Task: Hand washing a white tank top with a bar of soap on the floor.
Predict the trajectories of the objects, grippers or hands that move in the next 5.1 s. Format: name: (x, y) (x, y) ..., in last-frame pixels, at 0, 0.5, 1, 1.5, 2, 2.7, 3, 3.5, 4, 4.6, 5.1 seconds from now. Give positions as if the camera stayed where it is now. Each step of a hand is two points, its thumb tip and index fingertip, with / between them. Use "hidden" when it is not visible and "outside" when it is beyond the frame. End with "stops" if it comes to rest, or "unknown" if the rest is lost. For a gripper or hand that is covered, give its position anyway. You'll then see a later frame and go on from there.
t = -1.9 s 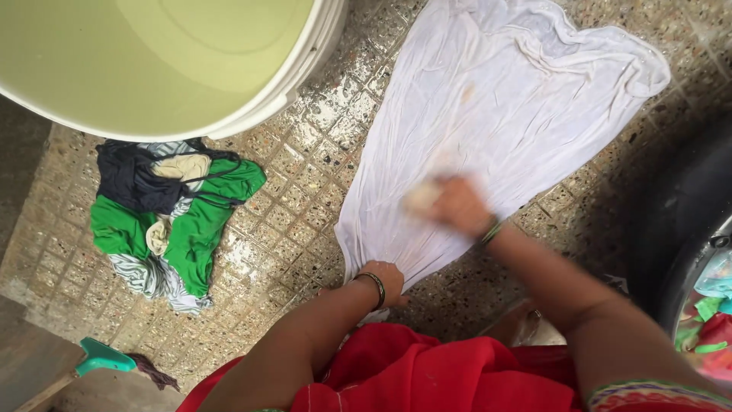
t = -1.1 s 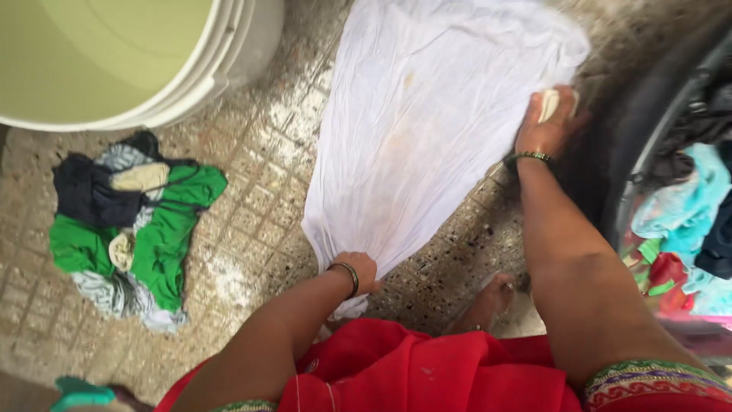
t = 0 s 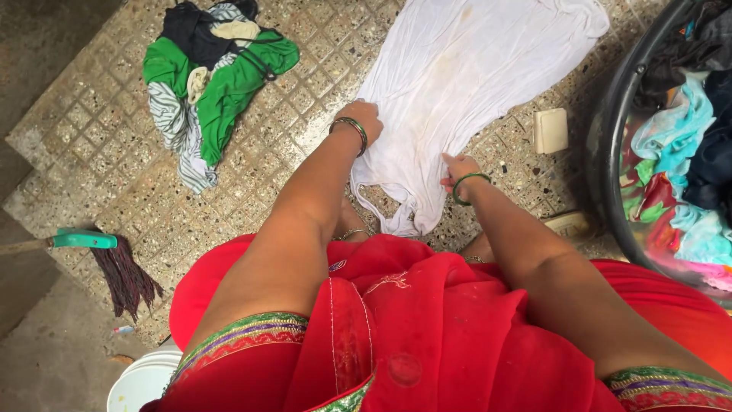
white tank top: (457, 80) (442, 95) (449, 160) (469, 153) (441, 194) (482, 150) (493, 196) (479, 160) (446, 166) (478, 206) (497, 204)
left hand: (376, 123)/(374, 119) (412, 134)/(436, 93) (448, 104)/(441, 104) (435, 123)/(450, 119) (430, 115)/(450, 136) (438, 123)/(447, 154) (438, 138)/(457, 113) (430, 108)/(474, 120) (431, 107)/(459, 121) (469, 148)/(493, 165) (418, 141)/(454, 154)
right hand: (443, 155)/(448, 162) (468, 151)/(449, 125) (527, 176)/(572, 95) (517, 102)/(511, 87) (424, 153)/(437, 145) (435, 171)/(450, 170) (452, 138)/(455, 140) (552, 75)/(524, 118) (492, 117)/(481, 132) (481, 124)/(487, 148) (441, 152)/(451, 143)

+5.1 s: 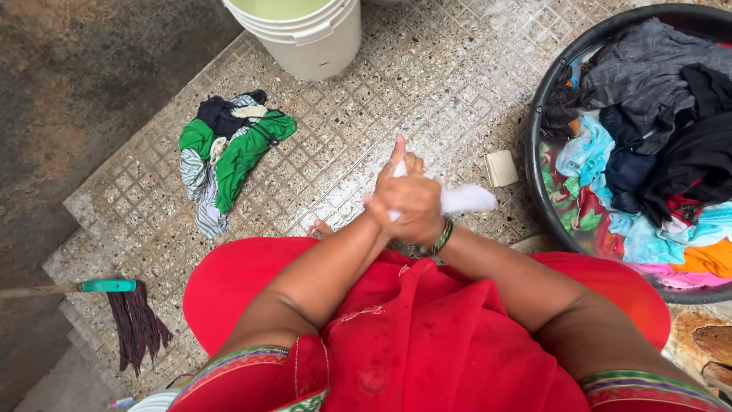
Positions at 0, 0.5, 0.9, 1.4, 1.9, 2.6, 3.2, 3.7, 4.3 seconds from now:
white tank top: (451, 200) (418, 172) (410, 171) (442, 165) (425, 167) (434, 154) (432, 159) (426, 186) (448, 205)
left hand: (384, 152)/(411, 159) (388, 121)/(423, 127) (381, 126)/(420, 130) (426, 173)/(426, 158) (424, 144)/(429, 136) (395, 130)/(396, 110) (404, 146)/(400, 134) (402, 143)/(422, 165) (395, 142)/(416, 165)
right hand: (404, 163)/(412, 159) (460, 150)/(459, 149) (430, 159)/(419, 143) (458, 119)/(448, 115) (454, 169)/(454, 161) (477, 114)/(475, 104) (465, 136)/(470, 123) (405, 171)/(413, 158) (402, 165)/(413, 168)

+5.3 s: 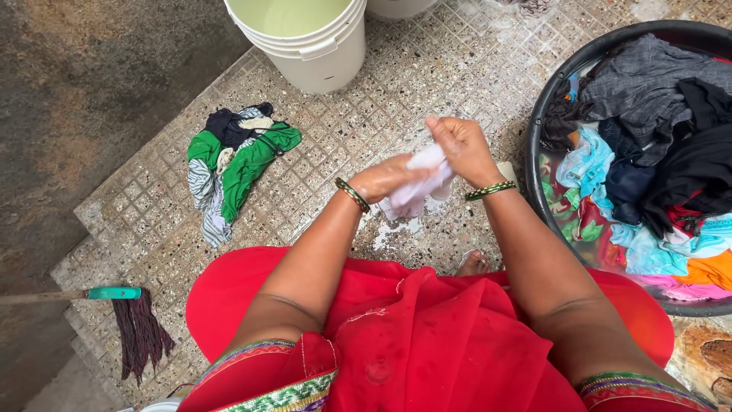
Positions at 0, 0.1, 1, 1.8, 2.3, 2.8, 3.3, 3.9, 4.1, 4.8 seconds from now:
white tank top: (421, 183) (422, 186) (423, 145) (416, 173) (454, 176) (447, 168) (458, 171) (435, 167) (448, 190) (441, 202)
left hand: (425, 148)/(437, 153) (437, 185)/(427, 193) (387, 146)/(396, 128) (410, 131)/(420, 144) (450, 145)/(461, 160) (443, 147)/(454, 158) (440, 139)/(451, 161) (429, 153)/(436, 163) (441, 161)/(452, 168) (422, 158)/(445, 170)
right hand: (433, 119)/(443, 149) (421, 129)/(441, 151) (485, 114)/(468, 101) (437, 139)/(435, 146) (444, 148)/(453, 157) (436, 165)/(436, 176) (456, 132)/(459, 148) (418, 162)/(427, 176) (438, 154)/(435, 159) (444, 148)/(449, 163)

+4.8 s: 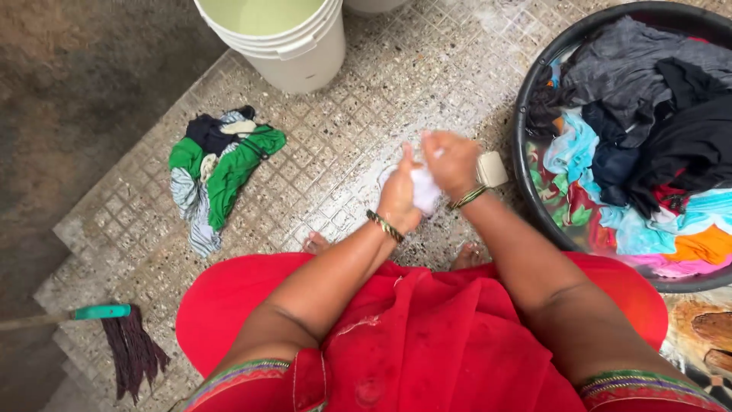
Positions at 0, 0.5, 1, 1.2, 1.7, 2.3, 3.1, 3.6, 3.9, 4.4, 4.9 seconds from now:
white tank top: (424, 189) (419, 168) (446, 171) (430, 172) (429, 164) (424, 132) (433, 162) (404, 170) (433, 152) (413, 228) (433, 163)
left hand: (402, 145)/(426, 156) (380, 130)/(410, 146) (443, 201)/(440, 187) (428, 174)/(441, 162) (404, 151)/(414, 129) (333, 111)/(329, 125) (408, 157)/(411, 169) (386, 135)/(393, 123) (397, 138)/(400, 144) (386, 147)/(414, 163) (383, 146)/(400, 169)
right hand: (423, 134)/(429, 149) (444, 105)/(450, 136) (474, 83)/(464, 99) (475, 93)/(468, 91) (467, 137)/(439, 129) (510, 88)/(498, 74) (459, 124)/(451, 115) (444, 155)/(438, 140) (479, 101)/(460, 112) (396, 154)/(404, 164) (385, 171)/(394, 174)

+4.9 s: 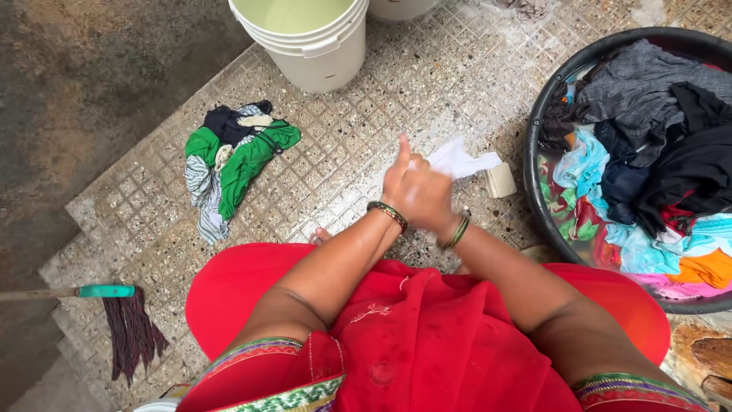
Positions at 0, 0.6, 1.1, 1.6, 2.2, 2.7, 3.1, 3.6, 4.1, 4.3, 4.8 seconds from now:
white tank top: (452, 162) (432, 229) (430, 173) (439, 178) (428, 174) (424, 175) (434, 165) (428, 163) (426, 148) (427, 158) (412, 174)
left hand: (402, 143)/(417, 167) (402, 143)/(424, 166) (387, 115)/(412, 130) (433, 154)/(445, 147) (423, 156)/(431, 147) (416, 181)/(405, 170) (418, 176)/(413, 184) (397, 145)/(412, 135) (404, 139)/(406, 117) (397, 143)/(397, 130) (403, 126)/(412, 149)
right hand: (405, 166)/(413, 170) (415, 156)/(420, 171) (455, 110)/(459, 141) (440, 170)/(440, 143) (448, 154)/(437, 142) (454, 131)/(450, 139) (476, 113)/(472, 113) (465, 127)/(457, 122) (462, 140)/(451, 112) (455, 156)/(446, 117) (413, 150)/(422, 154)

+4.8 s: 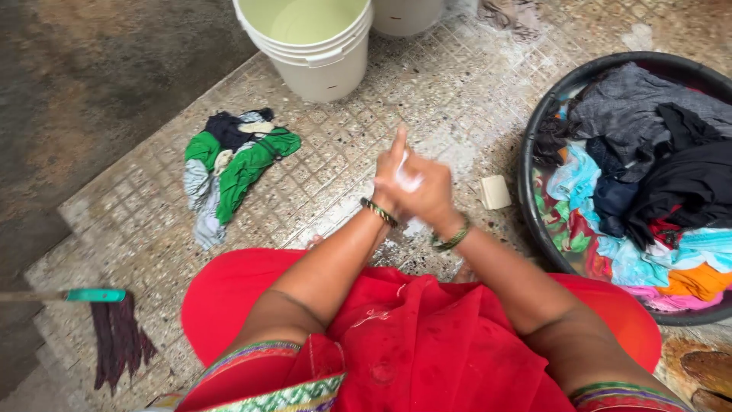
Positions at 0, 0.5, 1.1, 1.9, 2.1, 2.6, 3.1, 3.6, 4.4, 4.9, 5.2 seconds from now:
white tank top: (408, 181) (426, 205) (423, 200) (421, 218) (429, 223) (429, 194) (450, 175) (466, 157) (379, 178) (418, 160) (399, 147)
left hand: (400, 135)/(408, 157) (402, 154)/(422, 171) (394, 153)/(415, 164) (402, 163)/(422, 164) (409, 162)/(427, 165) (406, 143)/(413, 170) (407, 165)/(395, 154) (398, 161)/(394, 162) (426, 155)/(425, 139) (422, 130)/(437, 128) (413, 119)/(425, 118)
right hand: (410, 157)/(418, 161) (414, 163)/(421, 170) (404, 165)/(405, 169) (408, 154)/(415, 170) (416, 159)/(427, 181) (445, 148)/(453, 168) (482, 171)/(477, 157) (530, 119)/(530, 117) (442, 135)/(441, 130) (512, 125)/(506, 126) (479, 191)/(494, 172)

